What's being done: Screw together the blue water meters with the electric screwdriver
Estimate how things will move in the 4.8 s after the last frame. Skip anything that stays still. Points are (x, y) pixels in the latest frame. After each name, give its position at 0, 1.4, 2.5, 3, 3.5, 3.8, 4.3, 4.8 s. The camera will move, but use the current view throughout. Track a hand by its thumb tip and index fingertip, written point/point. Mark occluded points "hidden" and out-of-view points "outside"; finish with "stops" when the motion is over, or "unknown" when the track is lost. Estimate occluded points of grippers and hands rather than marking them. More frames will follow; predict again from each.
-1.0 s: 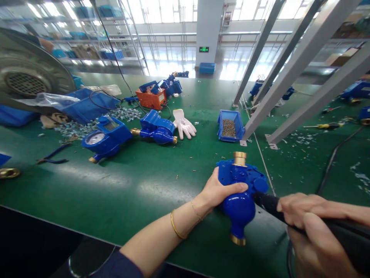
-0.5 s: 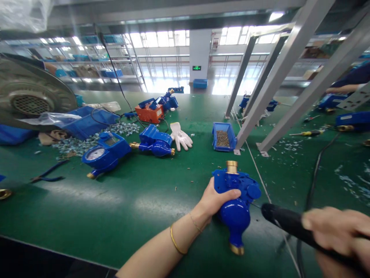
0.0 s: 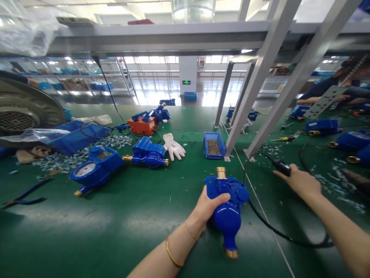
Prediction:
blue water meter: (226, 208) (230, 212) (234, 210) (237, 209) (247, 222) (247, 223) (250, 227) (250, 226)
black electric screwdriver: (296, 176) (296, 191) (296, 180) (294, 180) (290, 180) (285, 179) (279, 183) (276, 180)
left hand: (231, 196)/(221, 184) (227, 194)/(218, 188) (236, 203)/(229, 185) (239, 195)/(229, 192) (244, 204)/(229, 201) (246, 206)/(230, 200) (248, 208)/(231, 202) (249, 208)/(231, 202)
right hand: (276, 166)/(288, 172) (244, 203)/(240, 205) (293, 184)/(295, 171) unknown

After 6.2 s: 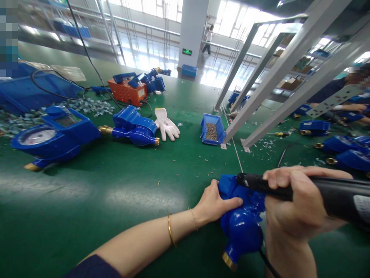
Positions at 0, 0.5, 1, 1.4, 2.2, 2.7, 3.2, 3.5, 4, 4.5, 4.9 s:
blue water meter: (242, 219) (244, 217) (244, 219) (244, 220) (247, 222) (247, 221) (249, 222) (250, 221) (248, 217) (257, 205) (234, 207)
black electric screwdriver: (312, 192) (308, 206) (304, 220) (300, 233) (305, 242) (305, 235) (307, 234) (309, 234) (311, 200) (312, 186) (309, 195)
left hand: (243, 201)/(223, 192) (244, 206)/(225, 188) (236, 212)/(226, 186) (236, 211)/(227, 189) (240, 216)/(228, 192) (240, 215)/(230, 191) (240, 218)/(231, 191) (240, 217)/(230, 191) (241, 214)/(228, 189) (282, 218)/(263, 206) (248, 196)/(236, 198)

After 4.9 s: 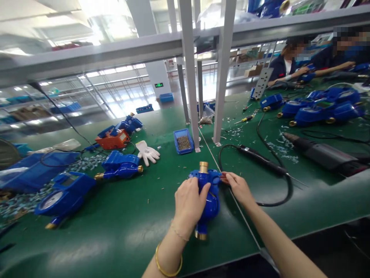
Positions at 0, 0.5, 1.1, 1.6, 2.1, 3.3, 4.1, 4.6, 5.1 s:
blue water meter: (206, 197) (187, 203) (203, 196) (189, 197) (187, 197) (189, 196) (186, 190) stops
blue meter cover with window: hidden (192, 177) (200, 175) (188, 176) (182, 177) (187, 176) outside hidden hidden
left hand: (207, 184)/(202, 189) (175, 192)/(179, 191) (192, 185)/(198, 192) (184, 188)/(174, 172) (183, 190)/(175, 169) (188, 189)/(179, 167) (182, 181)/(182, 180) unknown
right hand: (225, 172)/(221, 175) (192, 188)/(201, 173) (196, 185)/(206, 162) (185, 188)/(195, 164) (187, 186)/(188, 163) (185, 185)/(190, 165) outside unknown

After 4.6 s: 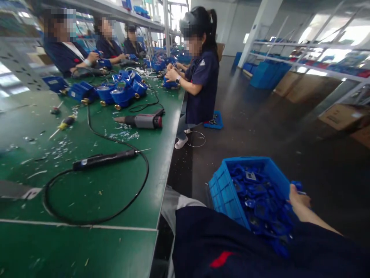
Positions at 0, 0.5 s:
right hand: (286, 180)/(294, 180) (172, 155)/(171, 149)

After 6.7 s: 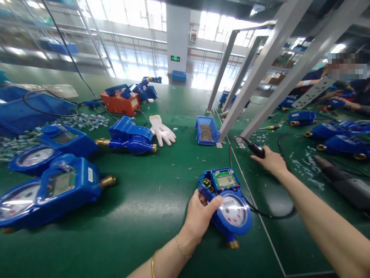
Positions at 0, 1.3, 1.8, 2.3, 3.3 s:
blue water meter: (227, 203) (230, 207) (234, 209) (236, 195) (231, 189)
black electric screwdriver: (267, 158) (260, 162) stops
green circuit board with display: (225, 180) (227, 193) (227, 194) (223, 177) (221, 173)
left hand: (224, 196)/(214, 188) (235, 239)/(218, 175) (235, 239)/(220, 177) (233, 210)/(220, 171) (229, 200)/(215, 168)
right hand: (251, 154)/(259, 153) (233, 205)/(222, 186) (233, 207)/(226, 191) (245, 181)/(234, 169) (248, 184)/(242, 169)

